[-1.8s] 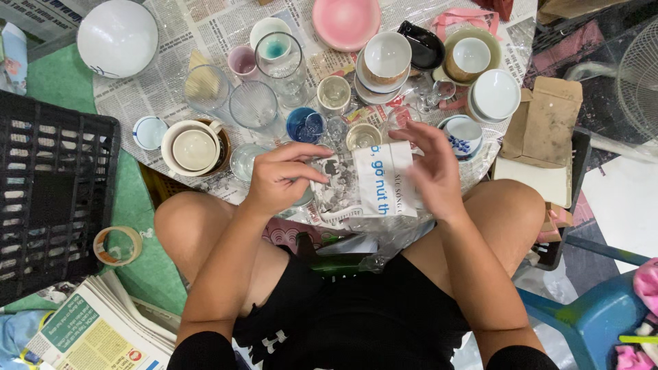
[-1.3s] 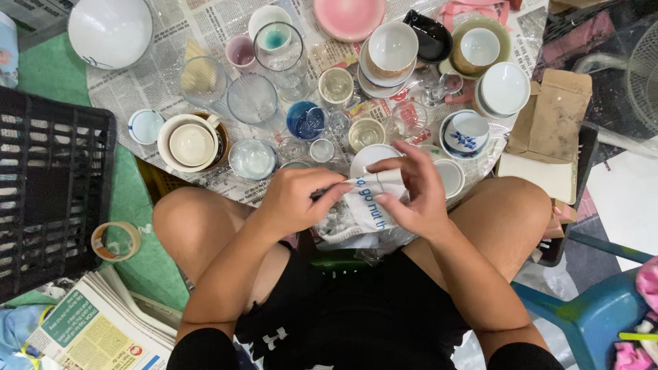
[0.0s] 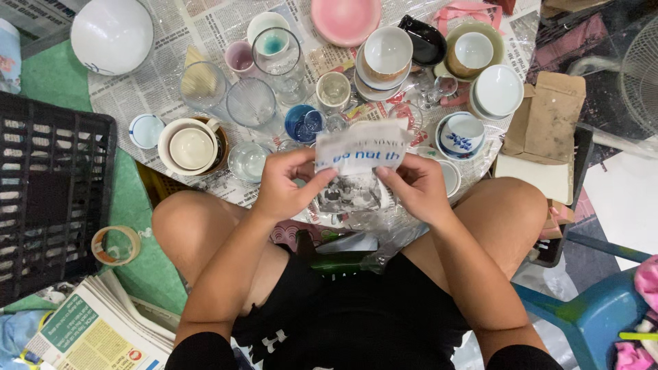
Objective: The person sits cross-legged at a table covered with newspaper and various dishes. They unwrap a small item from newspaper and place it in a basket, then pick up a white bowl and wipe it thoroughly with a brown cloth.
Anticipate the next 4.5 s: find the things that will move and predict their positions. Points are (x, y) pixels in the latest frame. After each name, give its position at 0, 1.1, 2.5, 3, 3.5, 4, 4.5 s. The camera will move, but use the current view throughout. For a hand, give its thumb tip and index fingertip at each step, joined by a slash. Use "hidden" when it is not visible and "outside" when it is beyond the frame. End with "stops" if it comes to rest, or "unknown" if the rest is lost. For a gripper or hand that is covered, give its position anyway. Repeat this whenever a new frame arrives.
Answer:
piece of newspaper with blue headline: (358, 164) (306, 234) (96, 175) outside outside outside outside
left hand: (330, 171)/(332, 158) (310, 207)/(311, 196) (145, 184)/(122, 170) (38, 193)/(24, 186) outside outside (278, 214)/(274, 202)
right hand: (381, 170)/(377, 162) (350, 182)/(353, 184) (229, 283)/(213, 267) (218, 283)/(200, 266) (197, 308)/(175, 297) (207, 294)/(186, 277) (311, 214)/(303, 211)

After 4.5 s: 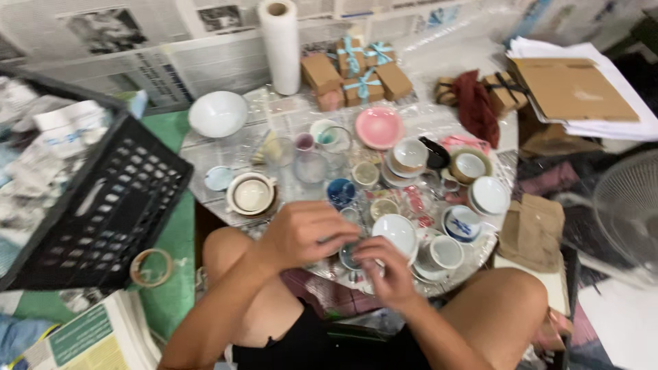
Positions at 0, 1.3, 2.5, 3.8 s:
reddish-brown cloth: (476, 105) (557, 81) (377, 368) hidden
dark green plastic stool: (355, 333) hidden hidden outside
left hand: (352, 241)/(353, 230) (380, 237)/(376, 213) outside outside
right hand: (363, 258)/(357, 254) (586, 67)/(587, 59) outside outside

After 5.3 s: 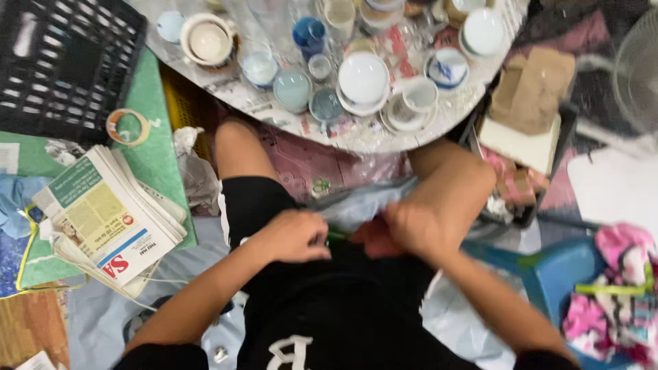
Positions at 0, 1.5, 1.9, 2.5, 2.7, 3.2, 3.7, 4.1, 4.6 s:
large white bowl with blue pattern: hidden outside outside (193, 30) (303, 161) (341, 168) (252, 61) (268, 93) (298, 113)
reddish-brown cloth: (378, 236) (278, 155) (271, 126) (321, 108) (409, 98) (363, 169) (282, 85) (273, 105) (296, 124)
left hand: (321, 257)/(312, 244) outside outside (186, 55)/(193, 43) (274, 148)/(285, 141) (309, 154)/(312, 145) (233, 71)/(266, 50) (268, 98)/(298, 84) (271, 114)/(298, 101)
right hand: (382, 210)/(388, 211) (317, 129)/(307, 127) (305, 112)/(289, 108) (385, 83)/(358, 64) (502, 78)/(448, 41) (357, 222)/(338, 177) (298, 144)/(283, 124) (290, 140)/(279, 93) (289, 132)/(297, 94)

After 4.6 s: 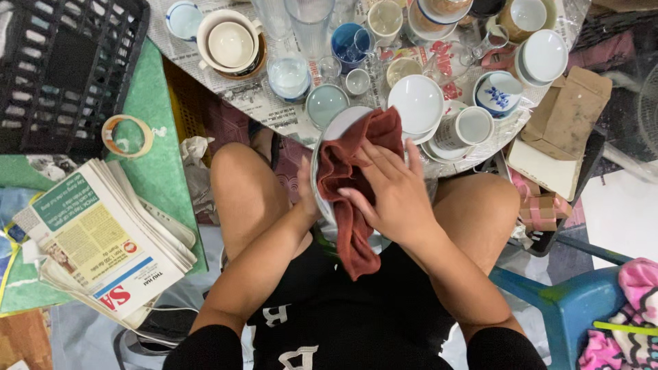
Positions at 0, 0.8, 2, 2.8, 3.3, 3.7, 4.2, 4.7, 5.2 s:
large white bowl with blue pattern: (355, 170) (363, 192) (377, 177) (357, 172) (358, 168) (367, 170) (360, 162) (325, 188) (334, 193)
reddish-brown cloth: (357, 185) (389, 170) (400, 186) (386, 183) (392, 182) (397, 173) (403, 176) (354, 192) (352, 201)
left hand: (310, 158)/(338, 144) (332, 161)/(364, 144) (349, 182)/(349, 160) (323, 173)/(332, 154) (327, 172)/(336, 153) (340, 179)/(341, 150) (326, 161)/(324, 140) (309, 177)/(302, 155) (333, 188)/(320, 155)
right hand: (347, 193)/(359, 153) (383, 201)/(379, 177) (428, 169)/(433, 158) (409, 172)/(412, 157) (413, 175)/(418, 171) (408, 171)/(421, 157) (375, 187)/(407, 147) (371, 222)/(362, 167) (381, 219)/(360, 181)

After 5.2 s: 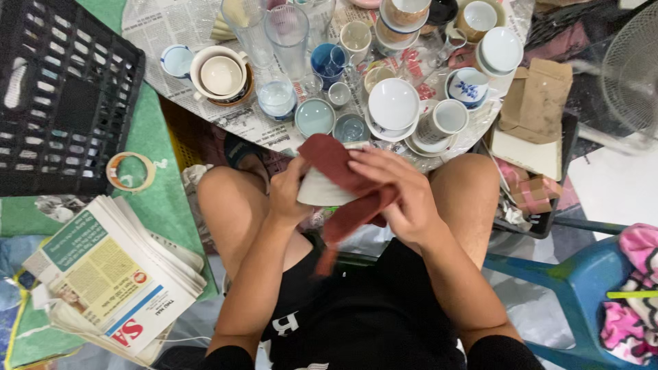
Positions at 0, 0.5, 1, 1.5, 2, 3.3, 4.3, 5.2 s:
large white bowl with blue pattern: (329, 183) (334, 159) (364, 167) (342, 180) (363, 168) (357, 200) (355, 159) (345, 149)
reddish-brown cloth: (347, 185) (372, 192) (383, 162) (362, 142) (399, 127) (385, 183) (382, 182) (344, 174)
left hand: (327, 182)/(312, 150) (311, 163)/(313, 146) (331, 163)/(340, 144) (315, 178)/(311, 161) (342, 181)/(335, 154) (338, 179)/(339, 161) (318, 173)/(317, 132) (298, 175)/(306, 134)
right hand: (377, 200)/(353, 165) (372, 191)/(364, 177) (392, 179)/(404, 150) (374, 188)/(371, 175) (400, 167)/(409, 147) (396, 194)/(416, 172) (398, 161)/(395, 160) (319, 211)/(318, 178)

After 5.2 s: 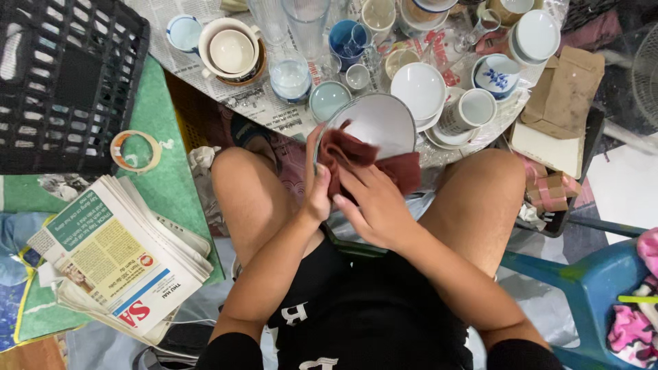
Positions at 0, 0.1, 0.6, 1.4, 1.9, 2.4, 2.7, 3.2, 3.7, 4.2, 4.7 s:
large white bowl with blue pattern: (368, 139) (360, 137) (364, 140) (369, 206) (367, 205) (318, 173) (300, 166) (324, 179) (345, 149) (384, 173) (388, 168)
reddish-brown cloth: (365, 164) (367, 168) (436, 110) (415, 180) (362, 148) (340, 192) (362, 187) (385, 164) (352, 185) (429, 159) (458, 141)
left hand: (318, 164)/(326, 120) (310, 160)/(322, 121) (305, 147)/(335, 129) (365, 157)/(367, 155) (354, 154)/(357, 147) (349, 153)/(359, 152) (340, 153)/(352, 150) (349, 166)/(364, 161) (336, 128)/(356, 127) (339, 146)/(350, 133) (330, 154)/(359, 140)
right hand: (337, 202)/(337, 168) (344, 211)/(340, 178) (475, 131)/(469, 114) (413, 243)/(412, 180) (407, 202)/(383, 145) (325, 242)/(346, 208) (323, 222)/(339, 188) (374, 234)/(361, 182) (342, 248)/(361, 181) (424, 165)/(436, 136) (459, 154)/(458, 141)

